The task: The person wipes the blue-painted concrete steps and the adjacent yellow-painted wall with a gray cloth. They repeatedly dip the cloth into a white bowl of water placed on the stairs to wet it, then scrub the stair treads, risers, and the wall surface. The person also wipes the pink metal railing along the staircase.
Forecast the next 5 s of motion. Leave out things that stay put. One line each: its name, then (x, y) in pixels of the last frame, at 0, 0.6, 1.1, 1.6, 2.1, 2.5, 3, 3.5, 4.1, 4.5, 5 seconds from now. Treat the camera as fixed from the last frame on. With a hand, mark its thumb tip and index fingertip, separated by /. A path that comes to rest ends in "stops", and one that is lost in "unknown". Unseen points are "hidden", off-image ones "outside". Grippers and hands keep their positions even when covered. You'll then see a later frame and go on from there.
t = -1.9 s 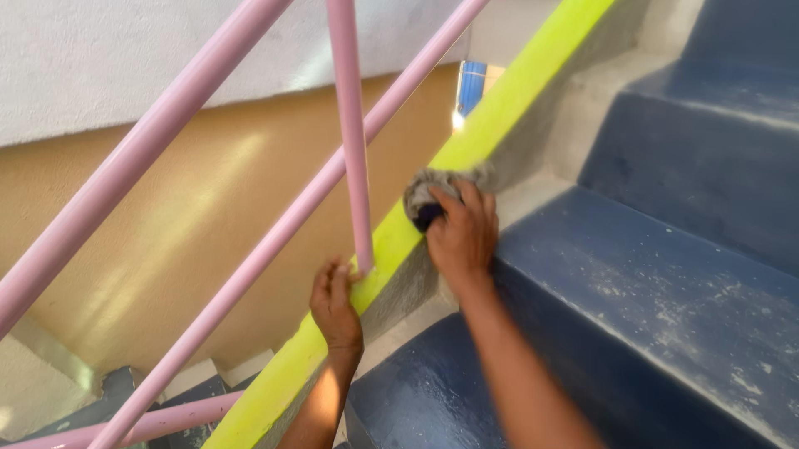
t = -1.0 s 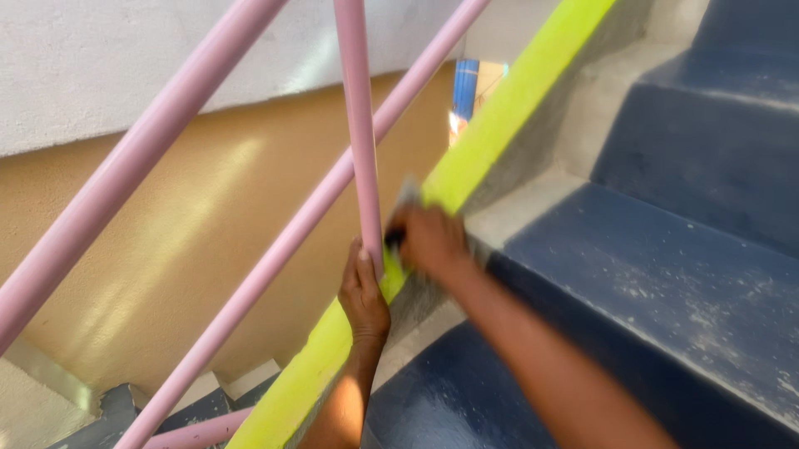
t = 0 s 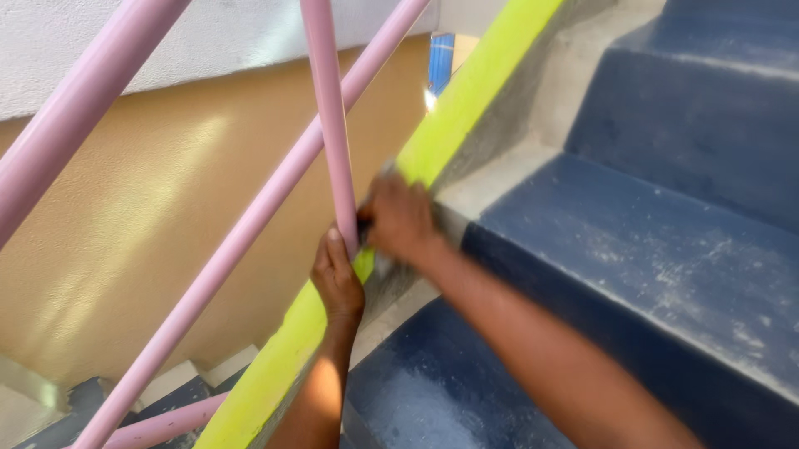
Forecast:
gray cloth with dark patch: (381, 224) (396, 228) (387, 254) (373, 256) (397, 222) (402, 232) (383, 261) (391, 232) (403, 236) (386, 197) (372, 243)
right hand: (373, 225)/(365, 208) (377, 195)/(384, 194) (378, 213)/(380, 209) (359, 236)/(365, 229) (379, 194)/(384, 190) (376, 203)/(382, 196) (372, 218)/(374, 211) (375, 203)/(372, 200) (414, 216)/(408, 195) (380, 202)/(373, 191) (363, 234)/(358, 228)

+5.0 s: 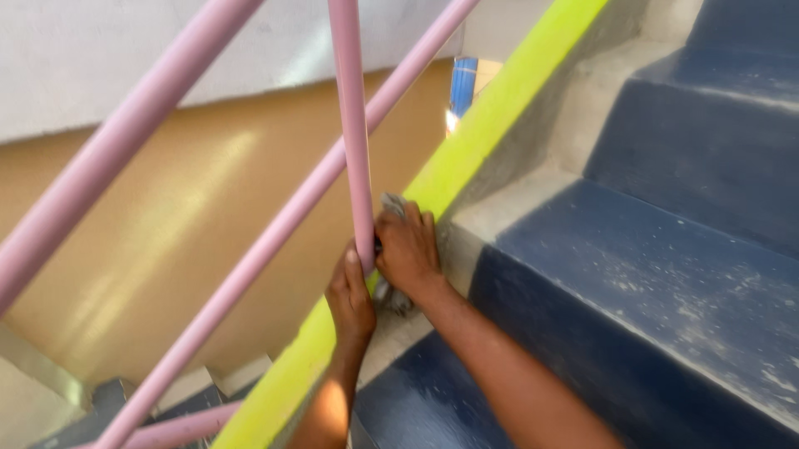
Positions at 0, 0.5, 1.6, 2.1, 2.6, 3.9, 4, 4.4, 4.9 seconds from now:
gray cloth with dark patch: (392, 256) (407, 248) (399, 263) (406, 244) (415, 243) (407, 278) (425, 269) outside outside
left hand: (350, 253)/(363, 237) (355, 254)/(365, 244) (358, 255)/(368, 244) (354, 258)/(366, 247) (355, 256)/(365, 247) (408, 307)/(380, 275) (433, 297)/(402, 262) outside outside
right hand: (383, 247)/(379, 240) (413, 233)/(402, 223) (397, 251)/(385, 242) (390, 220)/(387, 217) (399, 210)/(397, 209) (407, 264)/(409, 250) (426, 257)/(427, 242) outside outside

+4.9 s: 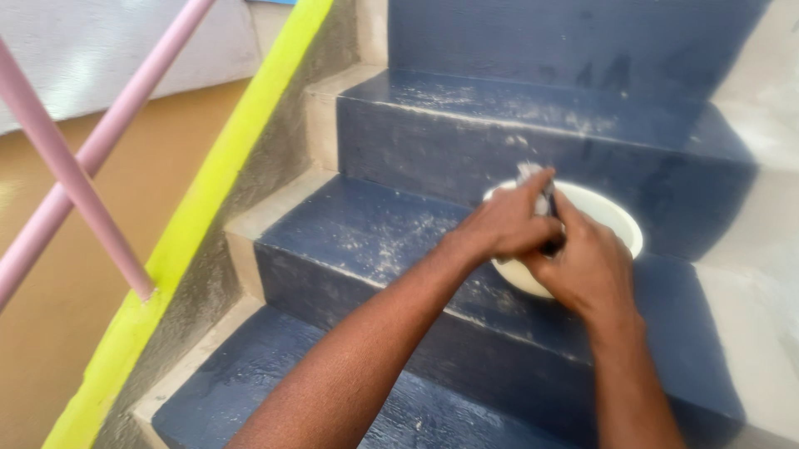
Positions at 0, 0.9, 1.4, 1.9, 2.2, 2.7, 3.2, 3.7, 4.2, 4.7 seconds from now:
gray cloth with dark patch: (539, 193) (316, 185) (324, 188) (310, 158) (316, 156) (315, 149) (322, 167) (320, 170) (315, 154) (310, 149)
white plastic bowl: (568, 234) (320, 200) (317, 190) stops
left hand: (556, 228)/(542, 167) (310, 184)/(306, 171) (299, 171)/(302, 169) (311, 179)/(288, 138) (309, 145)/(316, 138) (296, 128)/(315, 138) (300, 115)/(301, 119) (291, 123)/(297, 130) (282, 120)/(290, 129) (284, 127)/(292, 134)
right hand: (509, 248)/(552, 191) (330, 207)/(313, 173) (324, 202)/(318, 186) (289, 127)/(298, 144) (304, 137)/(307, 142) (298, 107)/(300, 131) (311, 116)/(310, 133) (302, 124)/(306, 142) (298, 120)/(306, 141) (293, 112)/(305, 131)

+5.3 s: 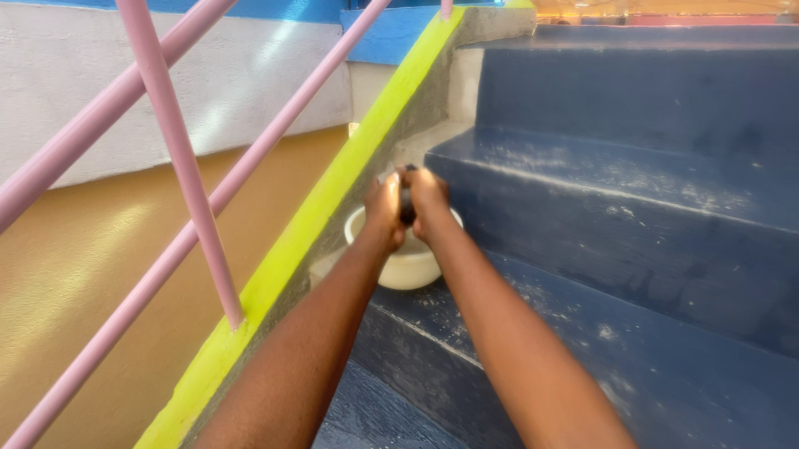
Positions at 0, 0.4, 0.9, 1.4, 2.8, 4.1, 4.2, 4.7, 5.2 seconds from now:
gray cloth with dark patch: (406, 200) (410, 185) (417, 171) (314, 262) (294, 296) (302, 317) (253, 359) (260, 353) (251, 290)
left hand: (395, 171)/(391, 173) (394, 175)/(390, 177) (405, 171)/(388, 152) (283, 269)/(282, 262) (225, 294)/(256, 287) (196, 323)/(228, 314) (206, 315)/(235, 306) (222, 316)/(238, 310) (240, 310)/(244, 293)
right hand: (407, 174)/(404, 177) (408, 182)/(410, 172) (417, 173)/(426, 153) (317, 269)/(332, 248) (290, 305)/(302, 293) (284, 333)/(291, 323) (252, 360)/(261, 350) (258, 355)/(268, 337) (258, 304)/(248, 295)

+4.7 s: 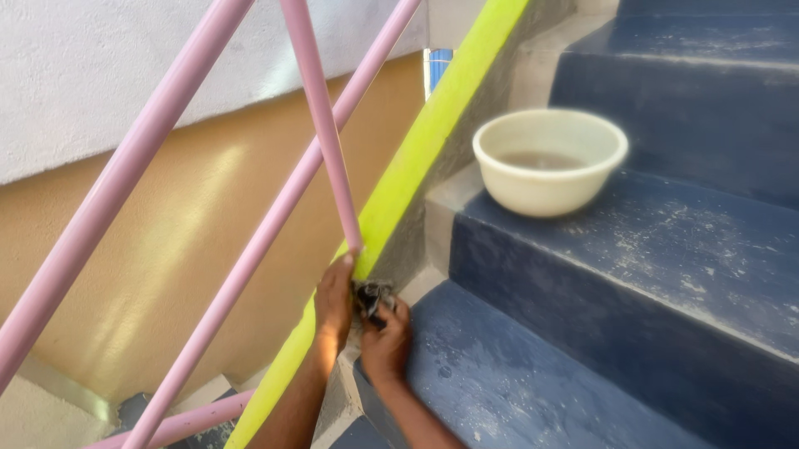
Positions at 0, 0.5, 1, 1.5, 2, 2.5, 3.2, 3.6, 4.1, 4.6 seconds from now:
gray cloth with dark patch: (376, 301) (364, 239) (388, 169) (393, 168) (374, 209) (394, 170) (383, 187) (400, 177) (411, 228) (410, 230)
left hand: (341, 264)/(351, 258) (353, 259)/(354, 241) (356, 272)/(356, 246) (360, 278)/(351, 238) (358, 279)/(351, 241) (355, 284)/(344, 246) (357, 281)/(341, 243) (359, 277)/(339, 244) (352, 268)/(338, 248) (356, 270)/(340, 247)
right hand: (374, 303)/(382, 285) (372, 252)/(362, 243) (382, 206)/(381, 204) (387, 199)/(382, 202) (379, 221)/(377, 219) (385, 206)/(382, 196) (376, 214)/(371, 213) (391, 212)/(378, 200) (392, 250)/(407, 220) (394, 266)/(415, 233)

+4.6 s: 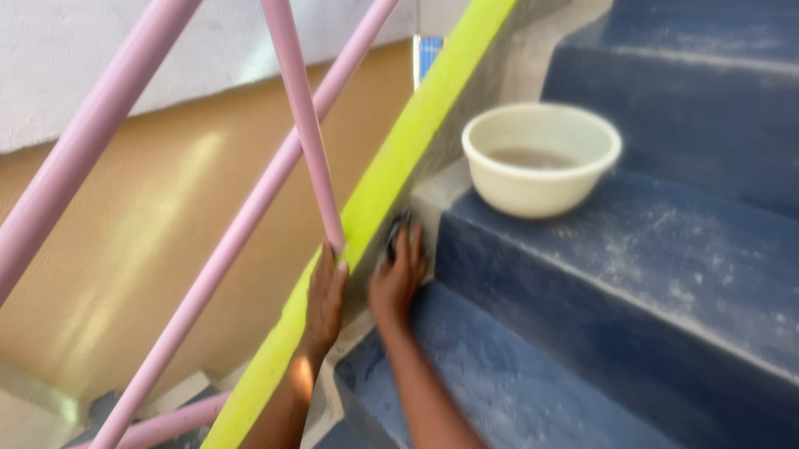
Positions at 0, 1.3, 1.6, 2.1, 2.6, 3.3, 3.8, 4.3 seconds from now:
gray cloth with dark patch: (401, 234) (390, 325) (369, 361) (405, 296) (374, 358) (412, 318) (417, 343) (421, 330)
left hand: (343, 277)/(327, 252) (353, 338)/(359, 324) (341, 343)/(350, 329) (323, 332)/(343, 322) (342, 321)/(351, 313) (411, 327)/(390, 308) (414, 288)/(412, 296) (399, 292)/(406, 290)
right hand: (383, 272)/(405, 238) (406, 342)/(388, 326) (393, 350)/(371, 331) (400, 322)/(402, 292) (382, 356)/(370, 336) (423, 336)/(423, 299) (433, 316)/(433, 296) (481, 310)/(453, 280)

